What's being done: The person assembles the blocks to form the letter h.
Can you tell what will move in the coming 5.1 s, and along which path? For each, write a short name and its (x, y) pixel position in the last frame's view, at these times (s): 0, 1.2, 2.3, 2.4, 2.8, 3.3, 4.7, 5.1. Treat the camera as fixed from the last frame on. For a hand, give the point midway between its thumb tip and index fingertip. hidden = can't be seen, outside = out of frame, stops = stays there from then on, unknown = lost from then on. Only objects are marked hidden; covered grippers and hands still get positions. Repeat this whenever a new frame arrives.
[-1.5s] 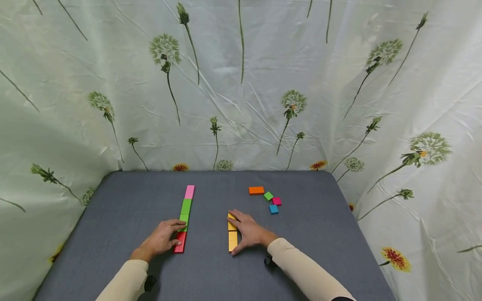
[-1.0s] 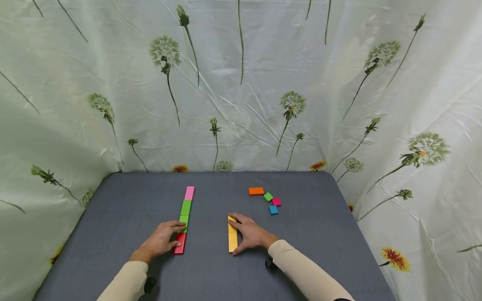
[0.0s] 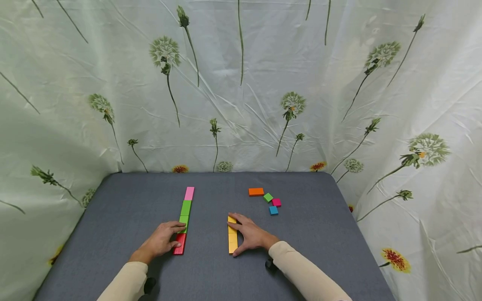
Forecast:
orange rectangular block: (256, 191) (253, 193) (254, 193) (254, 192) (251, 195) (237, 198) (204, 210) (199, 212)
right hand: (226, 239) (247, 195) (250, 194) (250, 195) (248, 196) (233, 200) (203, 212) (199, 215)

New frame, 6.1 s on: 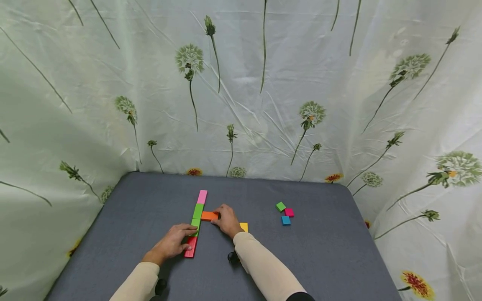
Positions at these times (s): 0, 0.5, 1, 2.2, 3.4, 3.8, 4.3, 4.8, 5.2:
blue square block: (285, 220) (285, 220) (285, 220) (287, 220) (281, 221) (267, 217) (248, 213) (231, 215) (226, 218)
right hand: (209, 219) (209, 219) (217, 215) (281, 221) (279, 223) (265, 219) (245, 216) (228, 218) (223, 220)

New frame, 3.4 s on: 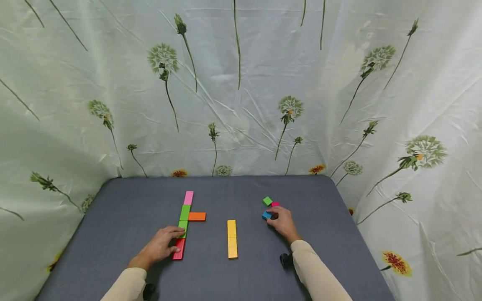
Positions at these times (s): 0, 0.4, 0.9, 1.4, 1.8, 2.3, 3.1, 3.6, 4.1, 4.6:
blue square block: (267, 216) (253, 212) (234, 211) (218, 214) (213, 217) stops
right hand: (265, 218) (251, 215) (231, 214) (215, 216) (210, 219) (206, 220) (206, 217) (237, 205) (261, 204) (264, 204)

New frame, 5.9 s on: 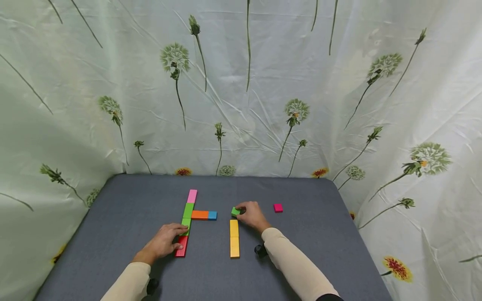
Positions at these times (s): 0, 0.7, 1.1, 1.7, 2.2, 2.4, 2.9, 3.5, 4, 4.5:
green square block: (236, 212) (221, 215) stops
right hand: (233, 214) (219, 218) (219, 218) (218, 219) (217, 219) (222, 217) (257, 208) (274, 211) (275, 211) (268, 211)

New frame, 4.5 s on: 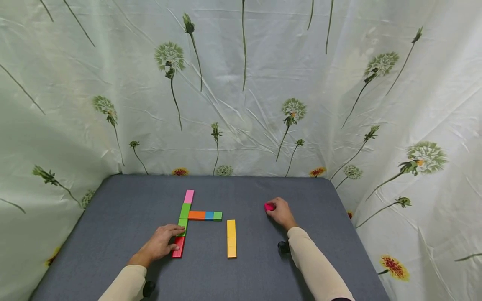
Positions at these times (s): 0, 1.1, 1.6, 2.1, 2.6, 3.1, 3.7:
magenta square block: (270, 207) (232, 212) (228, 214) stops
right hand: (265, 209) (228, 215) (224, 216) (223, 216) (224, 214) (227, 241) (225, 247)

